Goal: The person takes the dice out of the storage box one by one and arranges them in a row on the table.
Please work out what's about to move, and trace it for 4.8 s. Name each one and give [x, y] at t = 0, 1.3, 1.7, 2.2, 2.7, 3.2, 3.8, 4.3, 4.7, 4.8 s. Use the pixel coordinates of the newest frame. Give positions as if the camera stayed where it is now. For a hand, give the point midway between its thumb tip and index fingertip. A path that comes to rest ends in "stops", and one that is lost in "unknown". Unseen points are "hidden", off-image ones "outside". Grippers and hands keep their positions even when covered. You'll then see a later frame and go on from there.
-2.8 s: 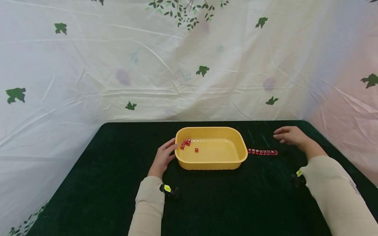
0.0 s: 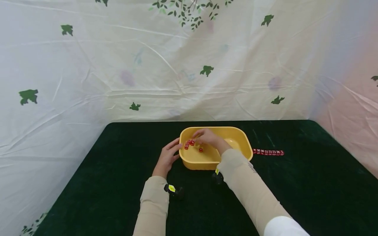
red die with white pips: [192, 143] [193, 146] [193, 145] [196, 139] [208, 130] [229, 123] [258, 126] [277, 136] [285, 144] [286, 147]
right hand: [194, 140] [192, 147] [192, 147] [197, 140] [208, 131] [229, 123] [258, 127] [277, 135] [285, 144] [286, 147]

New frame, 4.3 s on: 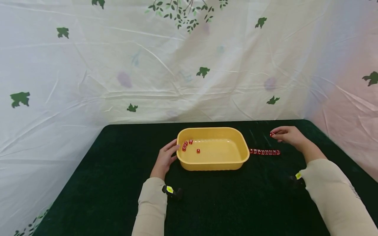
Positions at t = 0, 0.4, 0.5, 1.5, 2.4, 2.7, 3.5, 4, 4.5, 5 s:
red die with white pips: [272, 134] [280, 143] [281, 145] [281, 152] stops
right hand: [272, 134] [280, 142] [281, 145] [281, 151] [281, 136] [271, 127] [236, 120] [214, 123] [200, 129] [191, 137]

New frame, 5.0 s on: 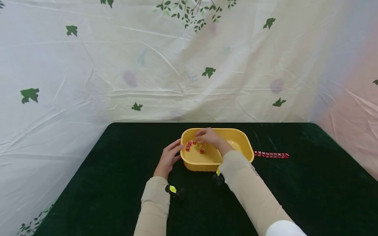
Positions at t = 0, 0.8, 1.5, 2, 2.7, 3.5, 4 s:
red die with white pips: [194, 142] [194, 143] [195, 145] [195, 144] [208, 130] [248, 126] [270, 135]
right hand: [196, 138] [194, 142] [194, 146] [194, 144] [208, 131] [249, 126] [270, 134]

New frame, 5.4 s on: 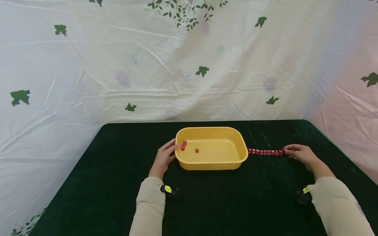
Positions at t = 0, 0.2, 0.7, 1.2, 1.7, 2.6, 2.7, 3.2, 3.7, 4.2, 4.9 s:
right hand: [285, 149] [285, 150] [283, 151] [288, 144] [271, 131] [228, 125] [224, 125] [206, 129] [194, 133] [186, 138] [185, 142]

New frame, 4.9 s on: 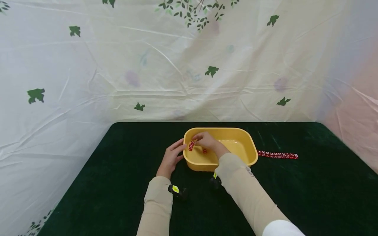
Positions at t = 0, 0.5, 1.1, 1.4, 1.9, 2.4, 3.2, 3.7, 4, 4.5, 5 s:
red die with white pips: [193, 143] [194, 144] [195, 146] [195, 145] [202, 137] [218, 129] [260, 125] [279, 131] [289, 140] [301, 151] [301, 155]
right hand: [194, 142] [194, 145] [194, 148] [195, 147] [202, 138] [218, 130] [259, 125] [280, 131] [289, 140] [300, 151] [301, 156]

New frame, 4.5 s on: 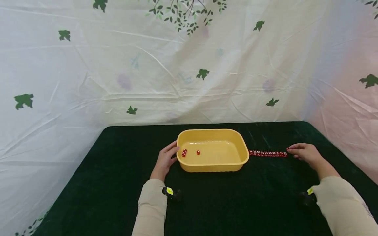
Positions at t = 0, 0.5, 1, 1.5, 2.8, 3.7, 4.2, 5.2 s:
right hand: [288, 149] [290, 154] [288, 155] [289, 154] [253, 124] [210, 128] [196, 136] [185, 149]

